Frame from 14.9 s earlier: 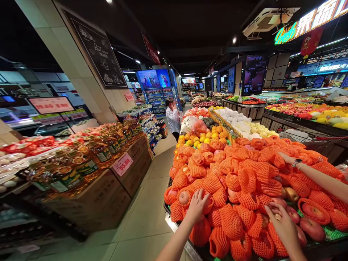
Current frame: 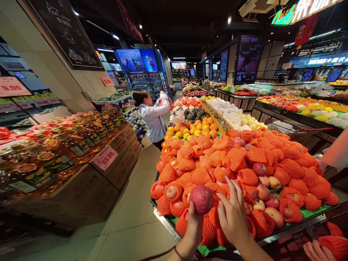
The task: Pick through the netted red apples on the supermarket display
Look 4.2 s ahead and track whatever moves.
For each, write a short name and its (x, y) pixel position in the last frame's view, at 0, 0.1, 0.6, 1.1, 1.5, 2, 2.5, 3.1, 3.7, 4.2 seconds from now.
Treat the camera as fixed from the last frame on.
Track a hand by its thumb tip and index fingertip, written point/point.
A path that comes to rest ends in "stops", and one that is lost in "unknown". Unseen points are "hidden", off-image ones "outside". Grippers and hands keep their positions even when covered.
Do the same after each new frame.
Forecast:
dark red apple: (201, 199) (202, 202) (202, 199) (212, 205) (219, 210) (207, 203) (192, 212) (182, 203) (190, 209) (196, 205)
orange foam fruit net: (219, 194) (218, 198) (213, 191) (207, 188) (217, 194) (207, 192) (197, 199) (189, 196) (193, 202) (198, 199)
left hand: (195, 198)/(207, 190) (196, 202)/(204, 192) (211, 204)/(198, 188) unknown
right hand: (223, 199)/(215, 195) (226, 193)/(221, 193) (222, 210)/(209, 192) (217, 221)/(213, 205) (212, 214)/(220, 191) (206, 205)/(212, 187) (202, 201)/(203, 204) (200, 210)/(199, 207) (191, 213)/(195, 193) (195, 213)/(203, 192)

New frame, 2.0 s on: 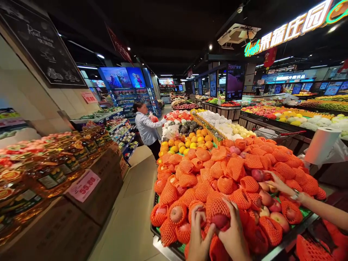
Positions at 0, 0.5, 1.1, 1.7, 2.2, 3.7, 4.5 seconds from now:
dark red apple: (219, 217) (205, 230) (193, 222) (202, 227) (207, 222) (195, 189) (195, 182)
orange foam fruit net: (216, 205) (206, 216) (197, 214) (203, 219) (208, 215) (195, 184) (195, 179)
left hand: (210, 221)/(207, 216) (201, 225)/(200, 211) (190, 211)/(188, 206) (201, 221)/(198, 208) (203, 236)/(209, 223) (195, 182)/(186, 182) (202, 199)/(206, 187)
right hand: (218, 220)/(222, 199) (215, 216)/(215, 220) (215, 226)/(212, 223) (205, 231)/(206, 208) (207, 231)/(211, 206) (208, 218)/(212, 202) (232, 179)/(231, 178)

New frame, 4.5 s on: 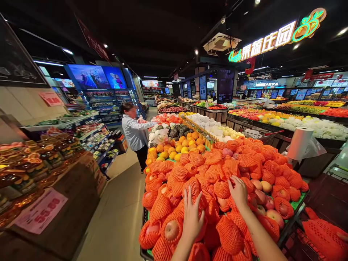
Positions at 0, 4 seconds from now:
left hand: (200, 208)/(203, 193) (215, 248)/(211, 224)
right hand: (230, 182)/(228, 181) (221, 238)/(223, 234)

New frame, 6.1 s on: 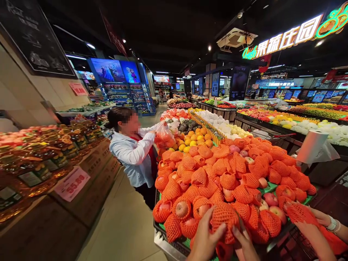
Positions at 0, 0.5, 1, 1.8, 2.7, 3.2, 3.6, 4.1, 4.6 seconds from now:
red apple in orange foam net: (224, 221) (234, 228) (224, 231) (218, 221) (225, 219) (222, 214) (189, 188) (177, 180) (184, 185)
left hand: (222, 221)/(215, 207) (222, 246)/(217, 238) (207, 215)/(209, 208) (215, 234)/(210, 208) (226, 237)/(231, 221) (218, 228)/(216, 200) (193, 193)/(182, 182) (188, 190)/(181, 178) (226, 214)/(229, 191)
right hand: (234, 226)/(221, 219) (241, 239)/(228, 221) (233, 248)/(228, 223) (226, 229)/(223, 223) unknown

